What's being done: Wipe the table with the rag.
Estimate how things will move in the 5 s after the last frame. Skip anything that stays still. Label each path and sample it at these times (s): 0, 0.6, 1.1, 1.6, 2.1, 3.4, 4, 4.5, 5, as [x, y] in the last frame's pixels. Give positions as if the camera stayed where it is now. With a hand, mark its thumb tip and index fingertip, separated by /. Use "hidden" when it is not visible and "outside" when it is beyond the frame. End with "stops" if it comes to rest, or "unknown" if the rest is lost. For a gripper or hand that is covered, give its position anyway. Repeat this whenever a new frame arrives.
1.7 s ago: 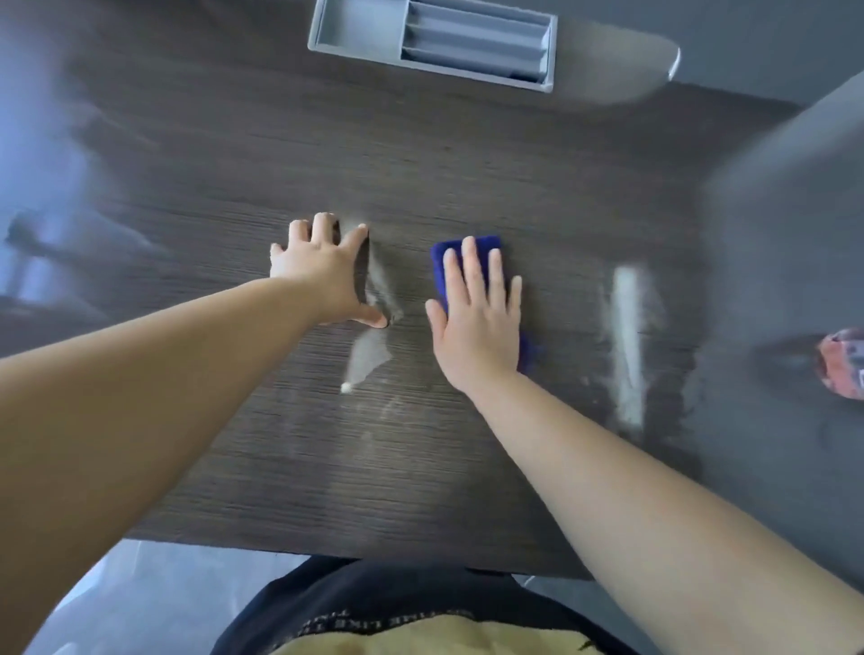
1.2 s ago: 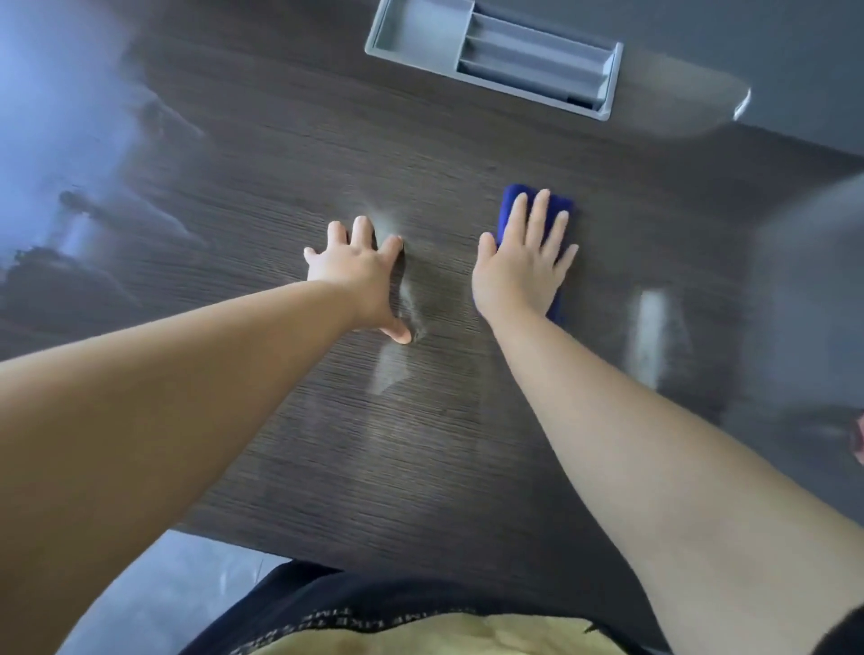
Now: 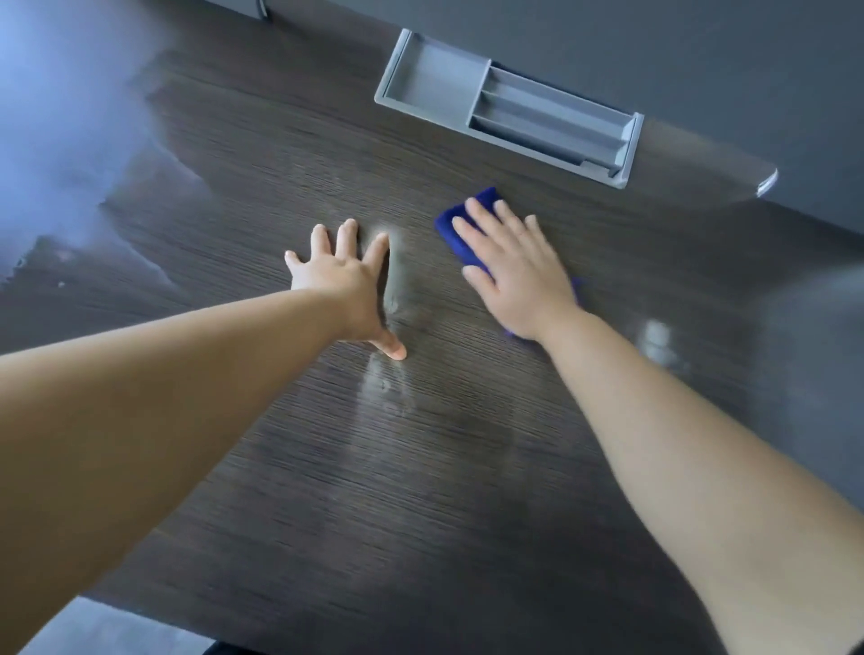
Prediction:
folded blue rag: [505, 262] [556, 240] [550, 266] [485, 270] [466, 230] [376, 220] [526, 315] [486, 338] [422, 458]
left hand: [404, 358]/[380, 230] [404, 358]/[380, 229] [393, 329]/[376, 216] [254, 316]/[237, 189] [258, 318]/[241, 195] [256, 314]/[238, 192] [259, 308]/[243, 207] [288, 361]/[292, 299] [230, 439]/[241, 376]
right hand: [466, 261]/[462, 211] [524, 228]/[532, 184] [518, 250]/[539, 210] [451, 252]/[476, 211] [434, 211]/[464, 171] [338, 213]/[345, 164] [500, 294]/[534, 260] [450, 334]/[466, 286] [384, 470]/[385, 413]

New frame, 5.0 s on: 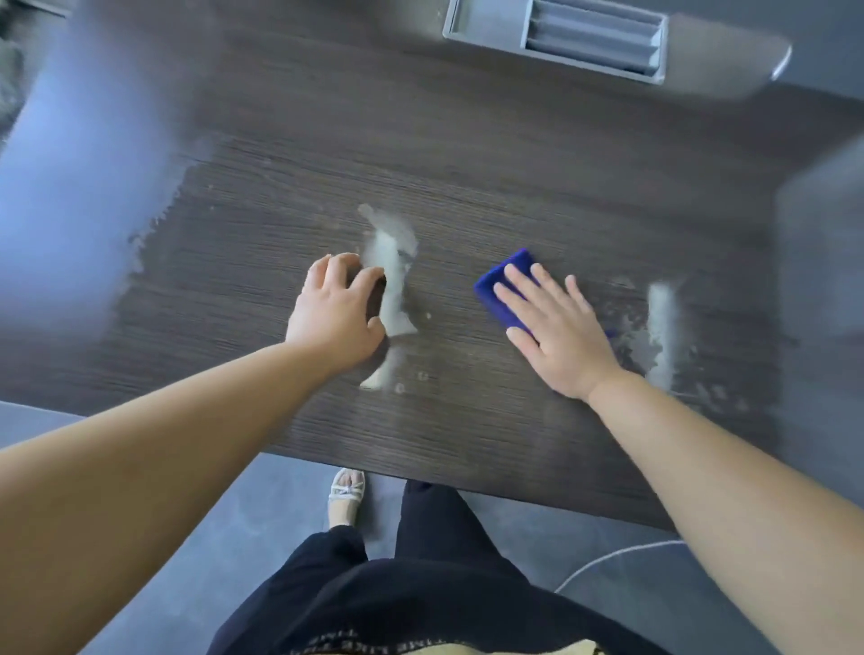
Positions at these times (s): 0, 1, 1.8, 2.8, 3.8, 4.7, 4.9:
folded blue rag: [537, 313] [517, 427] [331, 364] [317, 285] [347, 215] [350, 172] [385, 153]
left hand: [377, 313]/[377, 263] [338, 414]/[338, 327] [226, 385]/[195, 281] [235, 377]/[198, 279] [286, 263]/[233, 188] stops
right hand: [507, 328]/[497, 286] [486, 414]/[503, 369] [286, 363]/[303, 311] [276, 288]/[297, 238] [316, 236]/[312, 190] [306, 174]/[324, 130] [355, 164]/[352, 131]

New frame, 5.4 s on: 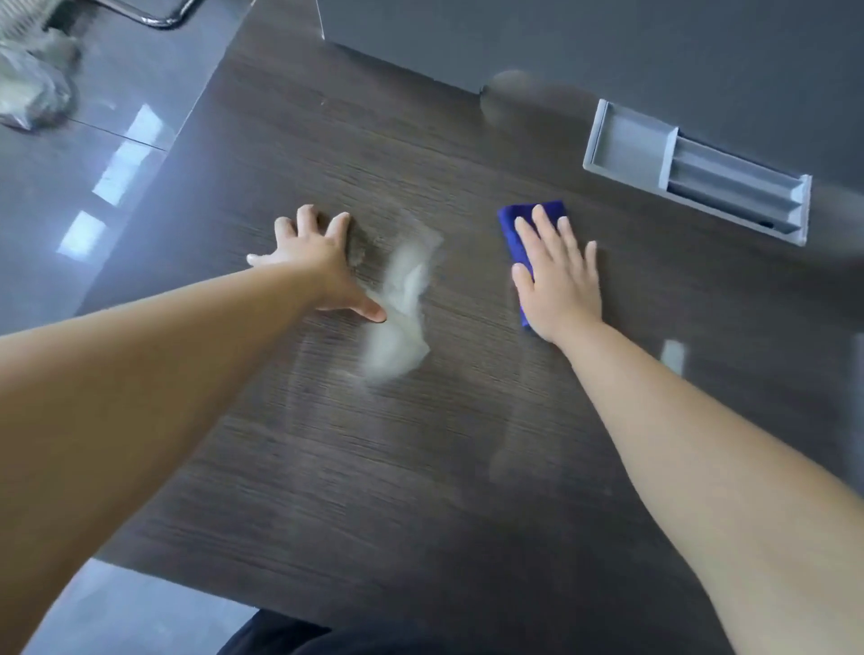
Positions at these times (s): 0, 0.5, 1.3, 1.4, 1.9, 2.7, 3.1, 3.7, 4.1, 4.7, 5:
folded blue rag: [544, 263] [537, 208] [436, 199] [469, 182] [472, 181] [392, 210] [325, 146] [353, 279] [378, 316] [315, 442] [494, 485]
left hand: [390, 321]/[349, 219] [387, 322]/[349, 214] [387, 322]/[348, 214] [387, 322]/[349, 212] [388, 318]/[347, 209] [310, 331]/[256, 225] [309, 331]/[256, 229] [311, 325]/[253, 223] [262, 317]/[251, 264] [251, 470]/[241, 407] [267, 525]/[257, 458]
right hand: [521, 264]/[524, 220] [517, 204]/[521, 163] [404, 208]/[406, 159] [446, 183]/[440, 141] [447, 182]/[443, 144] [371, 220]/[357, 181] [295, 151]/[291, 103] [323, 291]/[322, 240] [336, 316]/[354, 266] [282, 472]/[285, 412] [462, 484]/[476, 428]

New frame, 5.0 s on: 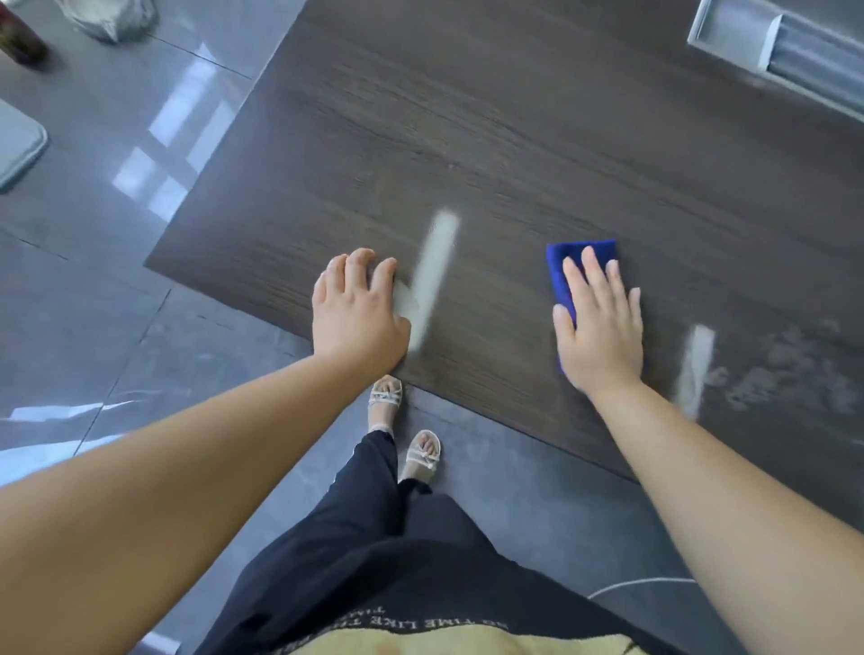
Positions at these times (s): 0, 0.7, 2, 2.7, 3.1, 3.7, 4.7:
folded blue rag: [587, 307] [418, 300] [488, 310] [554, 392] [778, 473] outside outside
left hand: [393, 307]/[385, 253] [275, 300]/[274, 254] [365, 342]/[379, 286] [500, 398]/[523, 355] [615, 450]/[637, 409] [728, 498]/[744, 446] [774, 551]/[781, 478]
right hand: [558, 303]/[573, 259] [369, 305]/[394, 266] [448, 304]/[490, 271] [521, 392]/[540, 354] [750, 454]/[800, 438] outside outside

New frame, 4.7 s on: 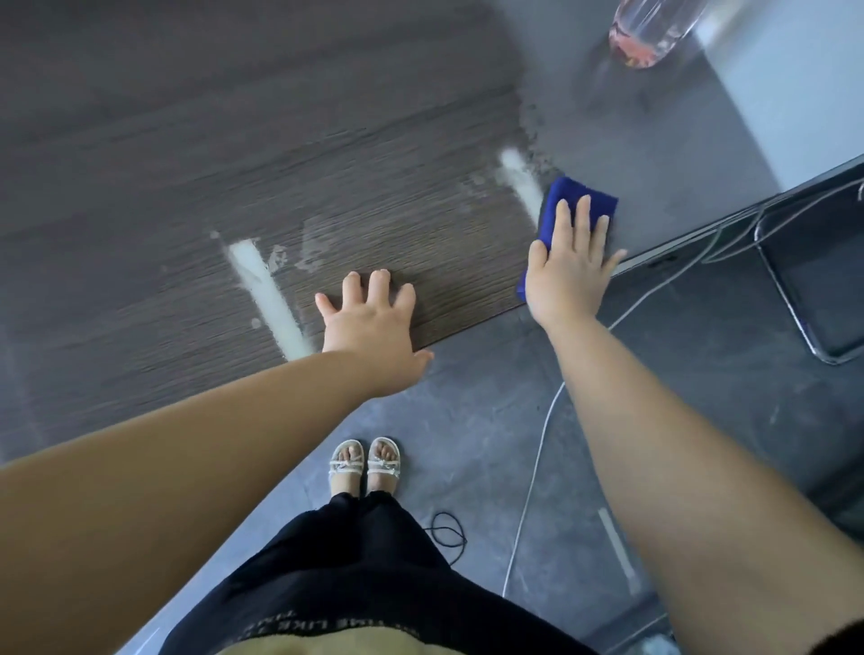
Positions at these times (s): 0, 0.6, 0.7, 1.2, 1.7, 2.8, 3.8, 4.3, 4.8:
folded blue rag: [567, 243] [550, 252] [520, 284] [567, 250] [472, 278] [462, 278] [291, 347] [297, 342] [341, 324]
left hand: [433, 349]/[407, 285] [438, 363]/[406, 274] [443, 366]/[406, 276] [439, 370]/[400, 275] [428, 363]/[401, 274] [252, 397]/[213, 357] [241, 404]/[206, 343] [234, 406]/[200, 345] [136, 494]/[56, 441]
right hand: [542, 240]/[564, 200] [518, 259]/[536, 219] [495, 306]/[493, 261] [562, 305]/[539, 227] [471, 331]/[441, 277] [469, 346]/[439, 271] [316, 407]/[257, 347] [312, 401]/[260, 342] [357, 385]/[307, 320]

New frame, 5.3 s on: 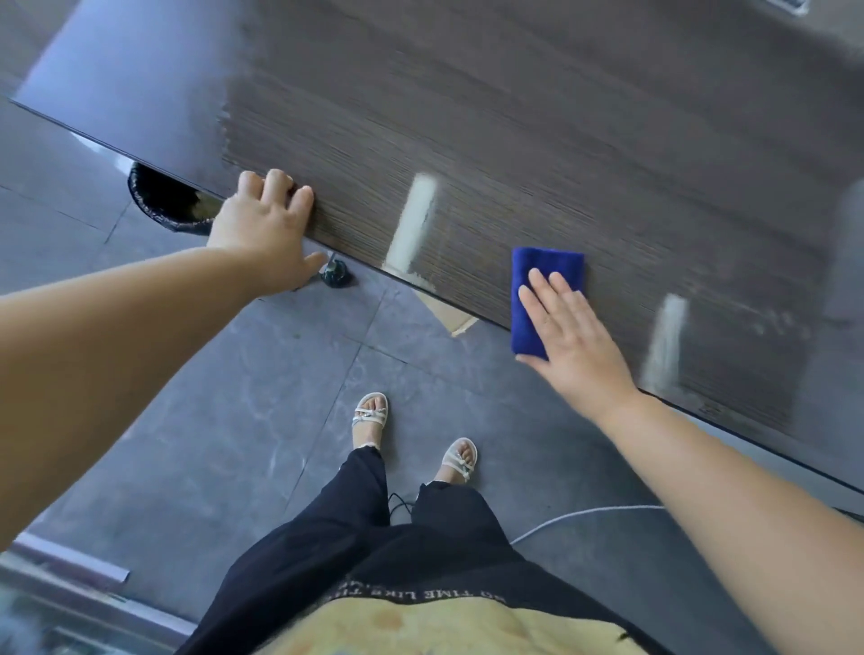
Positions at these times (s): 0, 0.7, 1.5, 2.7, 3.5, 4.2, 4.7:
folded blue rag: [548, 303] [498, 280] [416, 239] [296, 185] [257, 163] [563, 306] [763, 399]
left hand: [325, 253]/[299, 187] [292, 252]/[306, 179] [190, 206]/[202, 138] [165, 188]/[175, 150] [188, 202]/[200, 173] [496, 343]/[506, 306] [685, 419]/[697, 376]
right hand: [517, 351]/[527, 281] [468, 322]/[479, 260] [402, 298]/[393, 223] [289, 244]/[272, 166] [240, 210]/[224, 138] [535, 356]/[550, 292] [716, 439]/[756, 385]

